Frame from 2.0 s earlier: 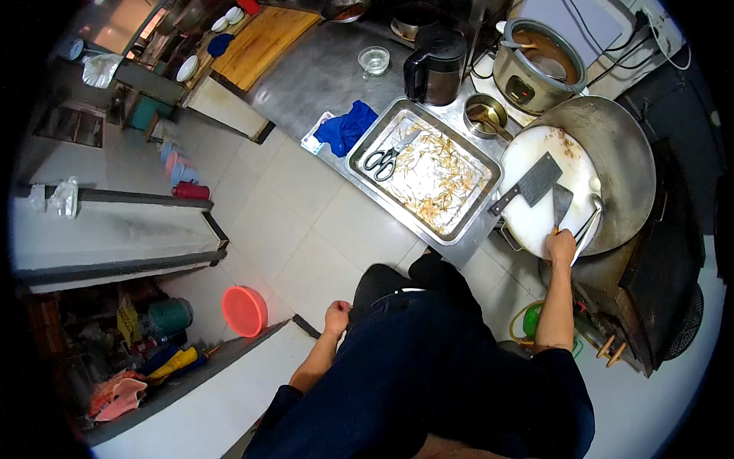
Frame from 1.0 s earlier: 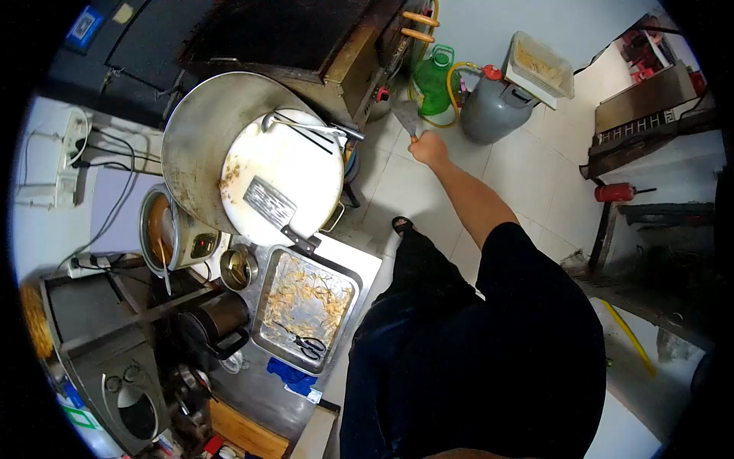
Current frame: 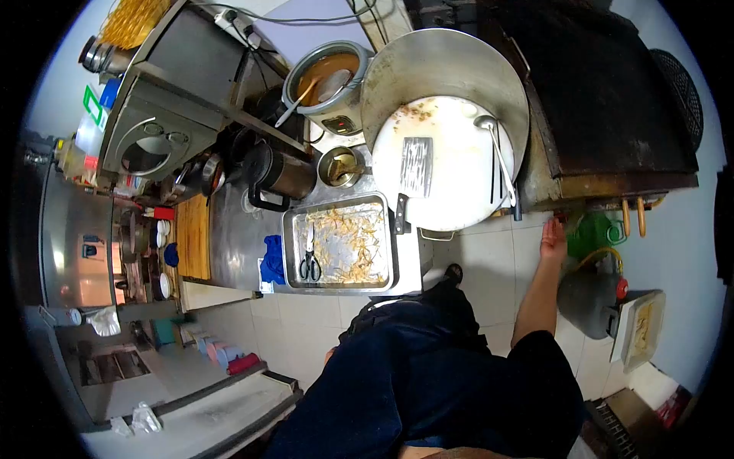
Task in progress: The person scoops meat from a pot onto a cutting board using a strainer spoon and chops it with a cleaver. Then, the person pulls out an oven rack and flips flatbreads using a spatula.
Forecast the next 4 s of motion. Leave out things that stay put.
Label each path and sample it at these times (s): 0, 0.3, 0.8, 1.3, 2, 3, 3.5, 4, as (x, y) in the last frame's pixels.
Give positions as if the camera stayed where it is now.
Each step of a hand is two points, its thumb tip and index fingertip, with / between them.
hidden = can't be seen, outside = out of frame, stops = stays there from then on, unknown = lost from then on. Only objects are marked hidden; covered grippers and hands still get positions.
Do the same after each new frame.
slotted ladle with gray and wooden handle: (304, 95) (304, 95) (304, 95) (303, 93) (300, 89) (290, 77) (286, 73) (287, 69)
metal mesh strainer spoon: (334, 85) (334, 85) (334, 85) (334, 85) (322, 73) (332, 60) (333, 65) (346, 64)
left hand: (344, 350)/(341, 349) (342, 349)/(339, 348) (316, 326)/(315, 325) (281, 123)/(269, 117) (271, 112)/(271, 113) (252, 113)/(263, 119) (248, 106)/(258, 110) (247, 103)/(258, 107)
right hand: (558, 230)/(560, 223) (562, 223)/(556, 213) (484, 232)/(486, 228) (352, 88)/(349, 76) (344, 76)/(346, 72) (347, 61)/(350, 60) (336, 67)/(342, 69) (354, 59)/(358, 59)

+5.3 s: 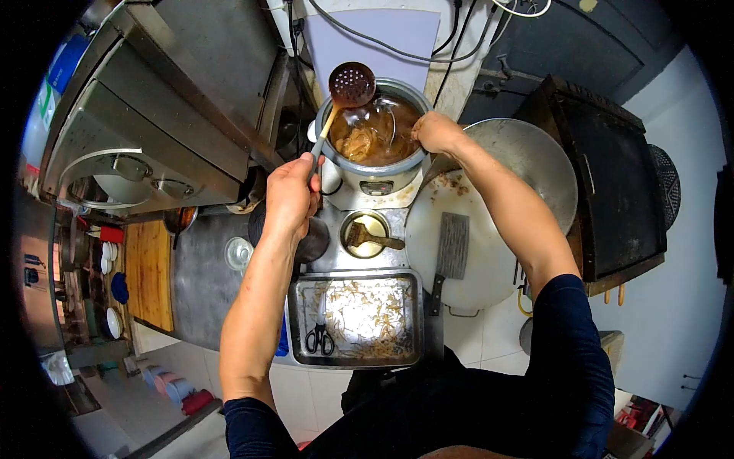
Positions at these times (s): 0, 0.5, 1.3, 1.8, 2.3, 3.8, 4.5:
slotted ladle with gray and wooden handle: (341, 101) (341, 102) (332, 116) (335, 129) (330, 132) (349, 138) (352, 138)
metal mesh strainer spoon: (378, 129) (374, 139) (397, 127) (409, 114) (412, 112) (490, 196) (485, 193)
chunk of braised meat: (359, 143) (369, 139) (396, 125) (407, 112) (408, 112) (485, 194) (467, 197)
left hand: (307, 154)/(323, 161) (307, 157)/(323, 166) (302, 169)/(317, 176) (306, 180)/(319, 189) (301, 182)/(314, 188) (334, 184)/(339, 190) (335, 192)/(339, 194)
right hand: (418, 132)/(415, 135) (415, 149)/(415, 150) (443, 156)/(437, 156) (448, 152)/(442, 152) (451, 151)/(444, 152) (514, 239)/(514, 238) (517, 244)/(515, 240)

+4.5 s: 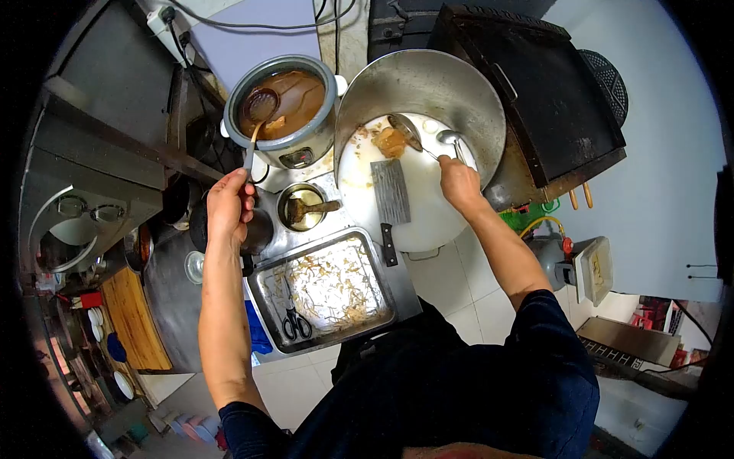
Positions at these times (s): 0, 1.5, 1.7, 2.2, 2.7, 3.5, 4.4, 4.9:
cleaver with black handle: (390, 200) (390, 200) (390, 200) (391, 196) (424, 147) (417, 150) (401, 157) (390, 156)
metal mesh strainer spoon: (405, 131) (306, 80) (306, 89) (309, 97) stops
chunk of braised meat: (390, 141) (388, 138) (388, 138) (388, 138) (388, 138) (388, 138) (372, 147) (370, 148)
left hand: (242, 170)/(247, 171) (224, 167)/(221, 163) (227, 184)/(217, 178) (361, 305)/(358, 293) (351, 326)/(345, 316) (370, 321)/(362, 313) (366, 326)/(357, 319) (359, 326)/(351, 319)
right hand: (449, 169)/(447, 165) (333, 90)/(330, 88) (334, 97)/(344, 89) (389, 240)/(401, 238) (433, 190)/(440, 194) (430, 187)/(438, 189) (414, 193)/(421, 195) (403, 191)/(412, 195)

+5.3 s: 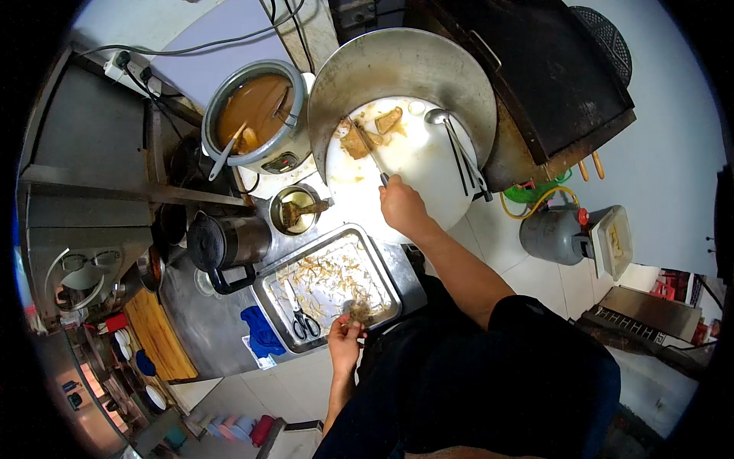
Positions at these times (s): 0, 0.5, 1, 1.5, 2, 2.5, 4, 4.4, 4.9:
cleaver with black handle: (369, 150) (377, 147) (356, 164) (352, 156) (364, 172) (362, 168) (357, 164) (366, 175) (415, 168)
chunk of braised meat: (357, 141) (357, 141) (357, 141) (357, 141) (357, 154) (347, 161) stops
left hand: (357, 323)/(351, 316) (352, 325)/(346, 317) (350, 324)/(344, 317) (345, 328)/(340, 321) (347, 326)/(342, 319) (350, 330)/(345, 322) (355, 338)/(349, 331) (358, 342)/(353, 335) (363, 336)/(356, 327)
right hand: (382, 190)/(392, 192) (389, 185)/(401, 185) (375, 199)/(386, 197) (377, 196)/(392, 196) (392, 209)/(404, 207) (390, 204)/(404, 203) (387, 197)/(401, 192) (397, 203)/(409, 199) (424, 203)/(438, 201)

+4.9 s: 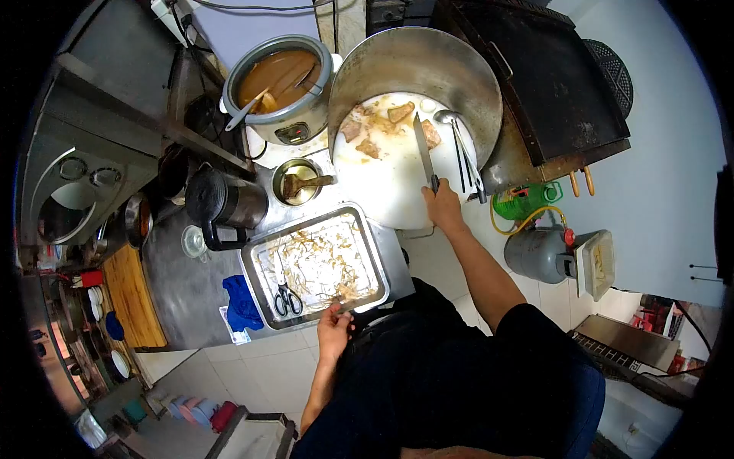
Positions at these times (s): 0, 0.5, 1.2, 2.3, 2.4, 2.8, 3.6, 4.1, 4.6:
cleaver with black handle: (424, 151) (388, 132) (376, 144) (382, 146) (379, 145) (389, 135) (375, 153) (386, 147) (384, 137)
right hand: (425, 188)/(438, 190) (402, 164)/(413, 162) (393, 178)/(406, 178) (398, 178)/(411, 178) (397, 179)/(410, 180) (407, 170)/(419, 170) (395, 189)/(407, 188) (410, 177)/(422, 174) (402, 178)/(415, 179)

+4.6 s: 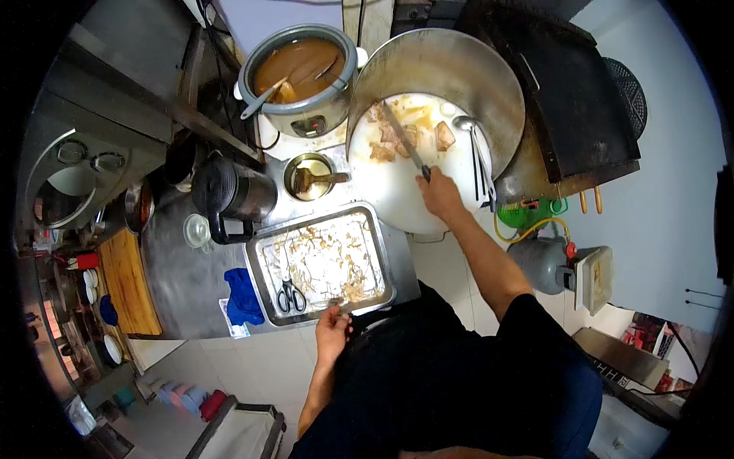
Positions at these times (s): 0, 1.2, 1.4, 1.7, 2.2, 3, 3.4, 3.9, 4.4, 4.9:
cleaver with black handle: (405, 139) (397, 155) (401, 145) (408, 139) (397, 144) (421, 171) (430, 182) (426, 169) (428, 160) (431, 174)
right hand: (419, 182)/(432, 184) (414, 194)/(426, 194) (416, 185)/(428, 188) (417, 181)/(430, 182) (410, 188)/(422, 188) (426, 201)/(431, 211) (437, 210)/(440, 223) (432, 201)/(436, 215) (433, 186)/(435, 199) (438, 206)/(442, 218)

